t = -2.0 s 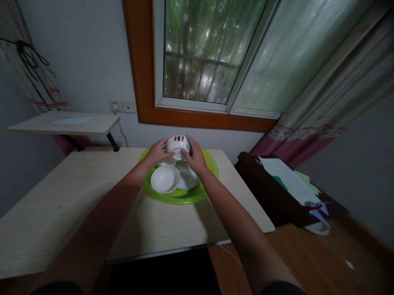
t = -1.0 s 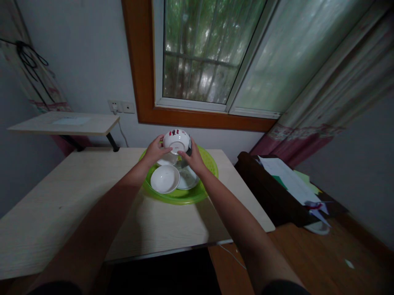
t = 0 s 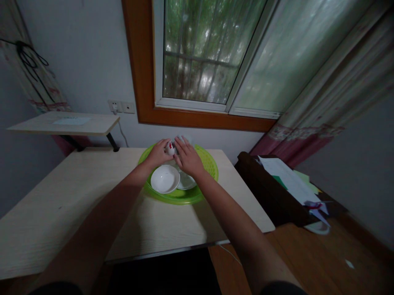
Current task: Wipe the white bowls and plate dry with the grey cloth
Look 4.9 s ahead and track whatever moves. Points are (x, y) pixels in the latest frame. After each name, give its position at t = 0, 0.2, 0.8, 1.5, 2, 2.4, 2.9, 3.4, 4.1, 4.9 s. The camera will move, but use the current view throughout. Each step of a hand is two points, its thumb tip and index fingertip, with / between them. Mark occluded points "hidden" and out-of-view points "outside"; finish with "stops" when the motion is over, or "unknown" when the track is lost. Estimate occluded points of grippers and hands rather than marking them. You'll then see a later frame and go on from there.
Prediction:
white bowl with red pattern: (172, 148) (172, 148) (174, 145) (173, 141) (171, 146) (176, 143) (179, 146) (177, 145) (176, 144) (173, 140)
grey cloth: (185, 140) (186, 140) (183, 140) (184, 143) (181, 142) (188, 146) (192, 147) (188, 145) (187, 146) (184, 142)
left hand: (173, 156)/(173, 142) (173, 155)/(172, 141) (174, 153)/(170, 139) (171, 147)/(165, 135) (171, 154)/(172, 140) (173, 151)/(168, 137) (174, 154)/(170, 139) (174, 154)/(170, 140) (173, 152)/(168, 138) (171, 147)/(165, 137)
right hand: (175, 156)/(172, 141) (175, 155)/(173, 140) (181, 151)/(178, 139) (184, 149)/(182, 137) (175, 158)/(168, 148) (181, 149)/(186, 136) (182, 152)/(188, 138) (182, 151)/(185, 137) (186, 146)/(185, 138) (181, 150)/(182, 137)

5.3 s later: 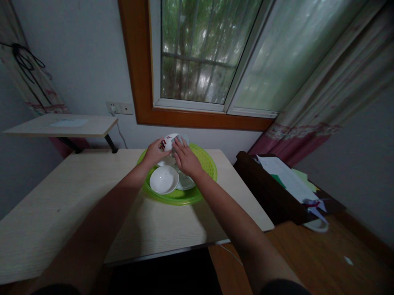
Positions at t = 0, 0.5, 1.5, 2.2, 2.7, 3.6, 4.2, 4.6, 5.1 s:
grey cloth: (182, 139) hidden hidden (181, 140) (182, 145) (190, 148) (185, 147) (182, 141) (183, 140)
right hand: (174, 155)/(171, 143) (185, 145)/(184, 138) (188, 145)/(185, 138) (174, 157)/(168, 146) (183, 149)/(180, 140) (180, 151)/(187, 136) (180, 153)/(179, 140) (174, 156)/(169, 144) (183, 149)/(183, 139)

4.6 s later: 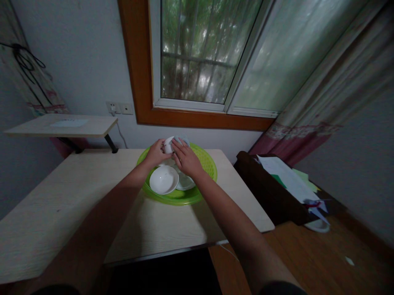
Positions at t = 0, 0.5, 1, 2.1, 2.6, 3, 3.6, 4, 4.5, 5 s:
grey cloth: (182, 141) (183, 140) (184, 139) (185, 146) (190, 148) (189, 147) (180, 144) (180, 149) (180, 147) (190, 148)
left hand: (171, 154)/(168, 143) (172, 152)/(166, 140) (173, 157)/(173, 144) (169, 148)/(161, 138) (173, 152)/(168, 141) (173, 154)/(167, 142) (171, 152)/(165, 141) (170, 150)/(163, 140) (170, 151)/(164, 140) (172, 154)/(167, 143)
right hand: (174, 156)/(169, 144) (183, 148)/(183, 139) (178, 152)/(174, 140) (182, 149)/(183, 139) (181, 150)/(187, 140) (182, 149)/(185, 139) (178, 155)/(171, 147) (184, 151)/(180, 143) (183, 153)/(176, 146) (179, 152)/(186, 140)

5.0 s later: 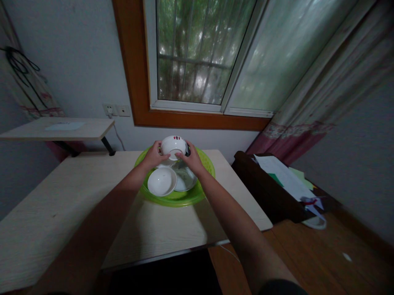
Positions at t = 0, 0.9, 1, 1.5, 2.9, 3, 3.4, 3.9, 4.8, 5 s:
grey cloth: (187, 149) (183, 147) (182, 143) hidden (179, 143) (180, 142) (186, 148) (189, 148) (181, 142) (179, 143)
right hand: (177, 153)/(184, 141) (177, 154)/(178, 140) (176, 156)/(173, 143) (184, 149)/(180, 140) (175, 156)/(170, 145) (174, 156)/(169, 145) (184, 147)/(184, 140) (177, 152)/(185, 139) (172, 159)/(170, 143) (169, 161)/(162, 150)

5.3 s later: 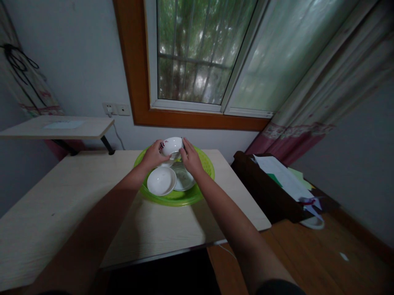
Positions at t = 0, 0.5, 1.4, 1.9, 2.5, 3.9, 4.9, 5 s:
grey cloth: (183, 144) (181, 141) (177, 141) (186, 148) (188, 148) (173, 145) (169, 153) (171, 150)
left hand: (170, 156)/(166, 143) (169, 155)/(164, 143) (168, 152)/(163, 144) (168, 151)/(162, 142) (172, 154)/(167, 141) (164, 149)/(160, 140) stops
right hand: (181, 149)/(180, 138) (174, 154)/(172, 141) (171, 159)/(165, 146) (177, 151)/(184, 138) (180, 149)/(184, 139) (173, 157)/(167, 150) stops

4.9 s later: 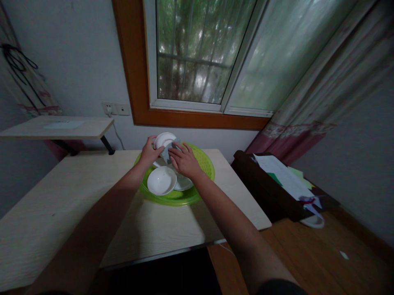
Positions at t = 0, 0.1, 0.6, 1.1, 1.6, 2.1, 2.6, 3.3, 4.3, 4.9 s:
white bowl with red pattern: (165, 143) (165, 143) (166, 143) (167, 142) (167, 142) (169, 145) (171, 147) (172, 146) stops
grey cloth: (169, 152) (171, 149) (169, 150) (168, 149) (171, 147) (171, 145) (176, 149) (178, 152) (179, 153) (181, 152)
left hand: (163, 147)/(157, 137) (164, 148)/(159, 138) (163, 149)/(158, 138) (162, 148)/(158, 137) (162, 148)/(158, 136) (166, 151)/(162, 139) (170, 155)/(166, 140) stops
right hand: (171, 159)/(166, 154) (171, 158)/(165, 151) (171, 160)/(166, 152) (172, 159)/(167, 150) (173, 157)/(168, 146) (173, 155)/(175, 139) (180, 149)/(181, 136) (177, 152)/(186, 138) (175, 154)/(189, 139) (178, 152)/(189, 138)

